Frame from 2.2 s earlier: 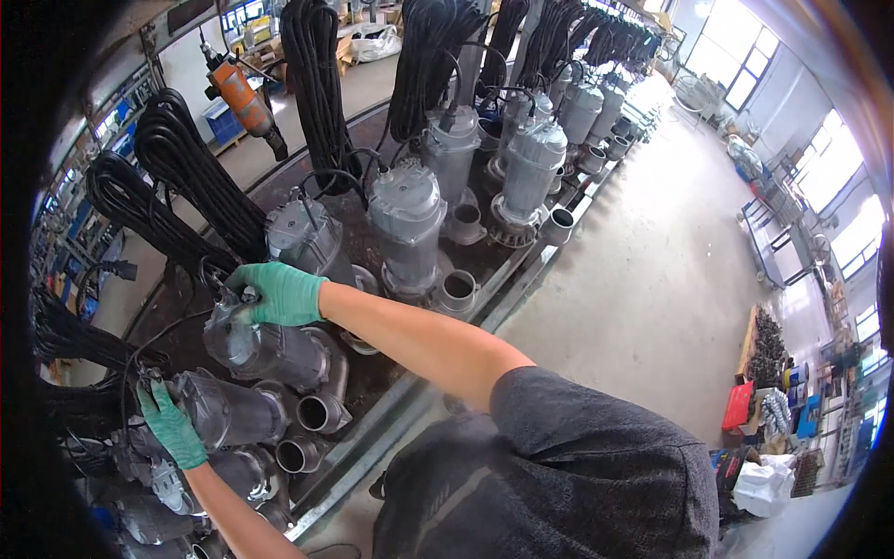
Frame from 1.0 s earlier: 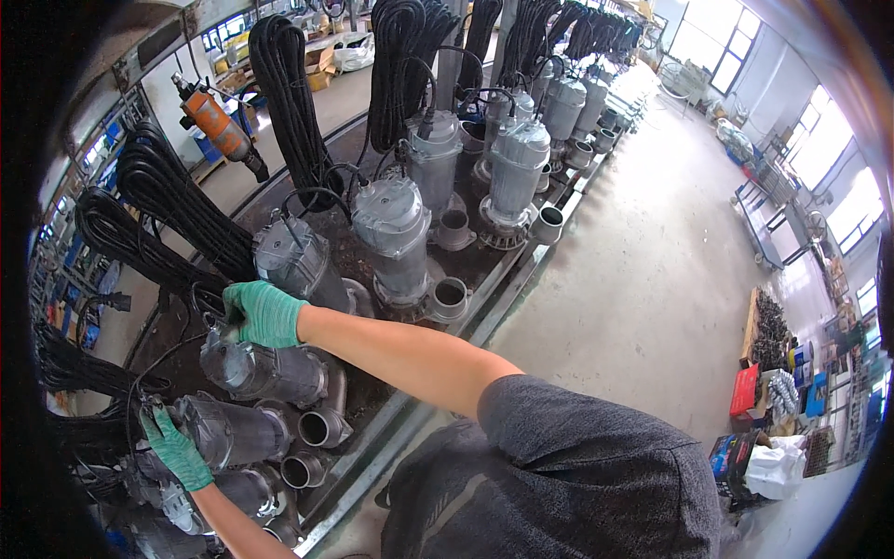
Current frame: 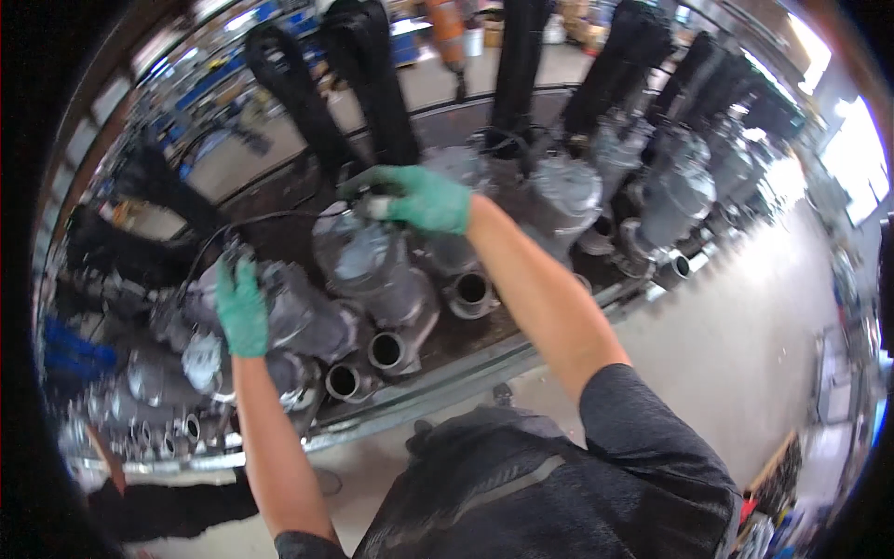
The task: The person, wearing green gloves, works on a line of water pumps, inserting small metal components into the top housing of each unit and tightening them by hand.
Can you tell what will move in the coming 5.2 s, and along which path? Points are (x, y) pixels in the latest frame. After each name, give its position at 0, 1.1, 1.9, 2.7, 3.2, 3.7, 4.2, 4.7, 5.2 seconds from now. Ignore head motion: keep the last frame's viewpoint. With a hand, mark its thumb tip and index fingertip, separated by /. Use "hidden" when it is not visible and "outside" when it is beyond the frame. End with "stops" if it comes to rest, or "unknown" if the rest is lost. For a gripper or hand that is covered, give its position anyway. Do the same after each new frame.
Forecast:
bunch of small dark metal parts: (236, 257) (248, 250) (261, 252) (413, 326) (441, 323) (403, 407) (371, 478) (321, 522) (298, 534)
left hand: (246, 269)/(231, 249) (265, 258)/(252, 247) (268, 257)/(257, 248) (415, 328)/(407, 321) (444, 324)/(437, 321) (401, 346)/(406, 330) (374, 482)/(378, 469) (318, 527)/(328, 519) (299, 535)/(299, 524)
right hand: (368, 211)/(350, 192) (378, 201)/(385, 181) (383, 196)/(406, 184) (380, 196)/(432, 210) (393, 180)/(438, 193) (410, 264)/(424, 255) (364, 475)/(359, 471) (328, 521)/(315, 514) (326, 542)/(321, 535)

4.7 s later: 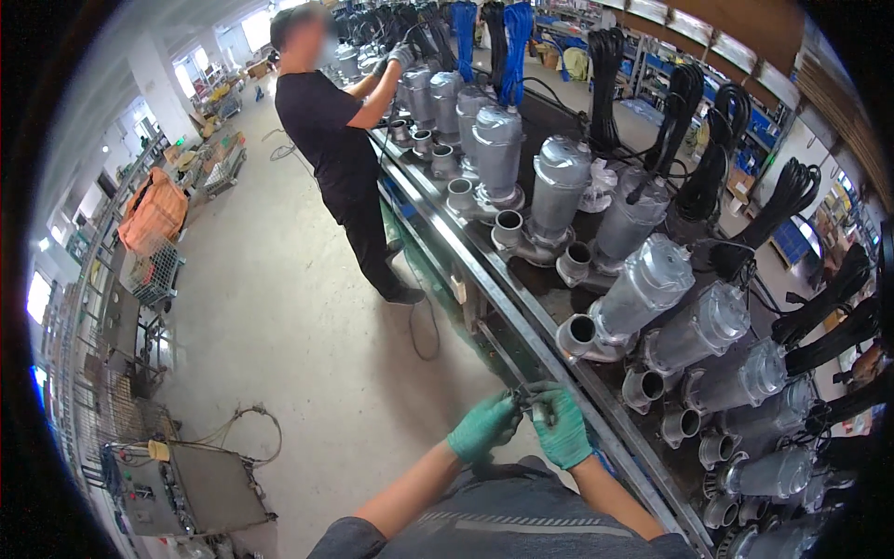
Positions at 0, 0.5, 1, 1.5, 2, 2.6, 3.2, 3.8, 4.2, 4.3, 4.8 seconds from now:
bunch of small dark metal parts: (518, 401) (471, 370) (348, 344) (251, 312) (220, 261) (203, 204) (241, 135) (252, 118) (283, 82) (289, 74) (317, 48)
left hand: (514, 400)/(522, 407) (479, 375)/(482, 368) (355, 347)/(352, 341) (254, 311)/(254, 309) (222, 263)/(223, 261) (201, 203)/(206, 204) (240, 133)/(240, 139) (254, 117)/(253, 120) (286, 83)/(283, 83) (292, 75)/(290, 76) (317, 50)/(322, 45)
right hand: (533, 412)/(534, 397) (486, 407)/(488, 399) (371, 369)/(375, 362) (279, 331)/(285, 331) (245, 255)/(249, 256) (256, 183)/(258, 185) (301, 151)/(303, 151) (301, 109)/(305, 110) (316, 95)/(321, 95) (315, 92)/(320, 93) (327, 61)/(330, 61)

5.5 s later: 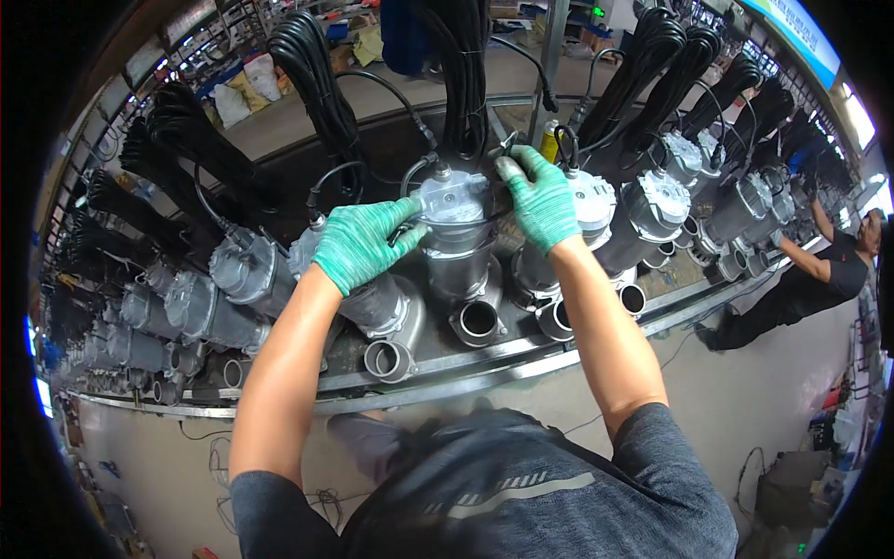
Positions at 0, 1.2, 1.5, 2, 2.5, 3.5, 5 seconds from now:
small bent metal hex key: (506, 145) hidden hidden hidden (485, 166) (484, 170) (488, 155)
right hand: (499, 163)/(505, 151) (504, 160)/(513, 143) (506, 159)/(513, 145) (506, 163)/(514, 151) (488, 176)/(485, 173) (483, 177)/(487, 174) (489, 172)/(490, 165)

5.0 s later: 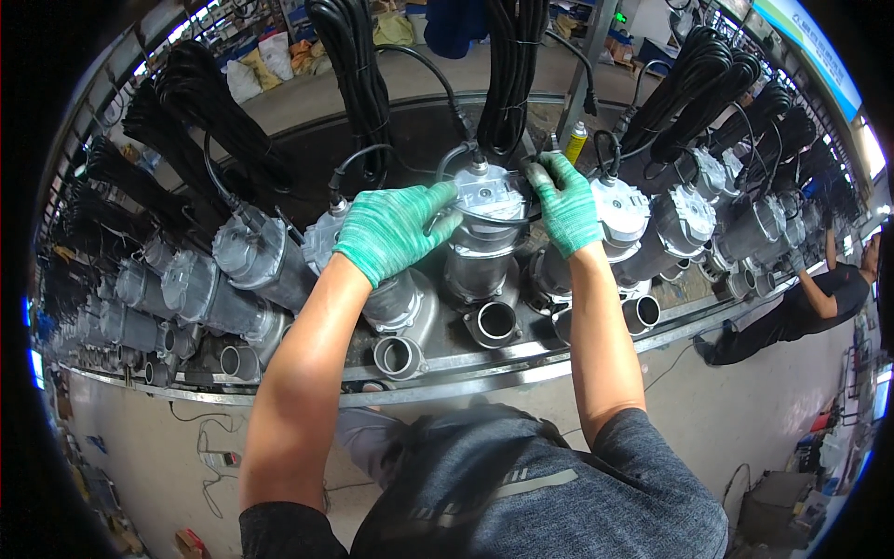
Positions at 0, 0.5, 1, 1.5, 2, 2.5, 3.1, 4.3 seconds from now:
right hand: (532, 169)/(532, 161) (521, 172)/(525, 169) (519, 174)/(526, 171) (507, 167)/(526, 167) (524, 172)/(522, 167) (506, 170)/(524, 171) (530, 151)/(530, 145) (532, 153)/(521, 141)

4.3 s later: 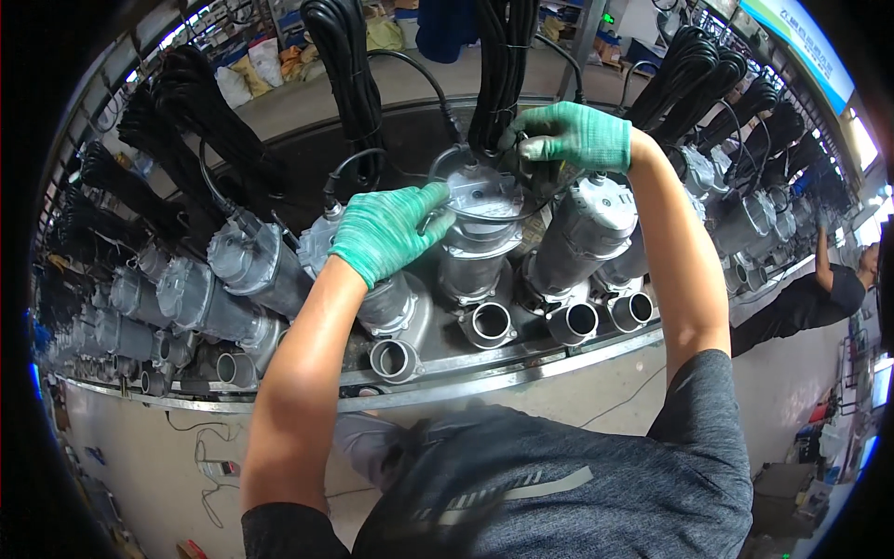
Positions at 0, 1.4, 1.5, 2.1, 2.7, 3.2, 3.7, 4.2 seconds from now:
small bent metal hex key: (521, 143) (518, 142) (519, 144) (525, 155) (520, 148) (512, 119) (521, 138) (506, 134)
right hand: (521, 155)/(509, 142) (516, 150)/(508, 136) (504, 142)/(508, 123) (527, 145)/(527, 132) (526, 151)/(515, 141) (507, 132)/(519, 114) (512, 147)/(529, 149) (501, 147)/(504, 116)

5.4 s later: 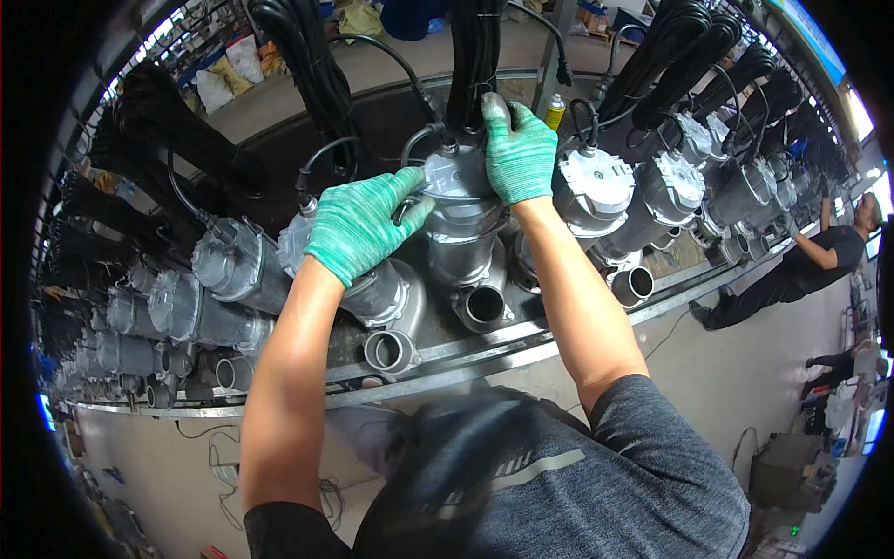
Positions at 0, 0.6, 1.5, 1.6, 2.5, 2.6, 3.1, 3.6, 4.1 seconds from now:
bunch of small dark metal parts: (407, 207) (399, 209) (419, 228) (446, 258) (561, 274) (571, 267) (502, 169) (476, 163) (477, 164)
small bent metal hex key: hidden hidden hidden (456, 257) (568, 298) (563, 291) (643, 138) (623, 135) (626, 141)
left hand: (428, 207)/(419, 175) (421, 207)/(414, 176) (437, 235)/(444, 190) (462, 278)/(474, 223) (580, 270)/(570, 267) (586, 255)/(575, 253) (520, 165)/(502, 158) (504, 149)/(488, 146) (506, 151)/(486, 149)
right hand: (485, 98)/(498, 113) (480, 101)/(489, 119) (475, 196)/(482, 184) (464, 245)/(470, 226) (572, 313)/(572, 298) (573, 309)/(570, 295) (643, 158)/(640, 147) (627, 157)/(624, 145) (617, 156)/(618, 152)

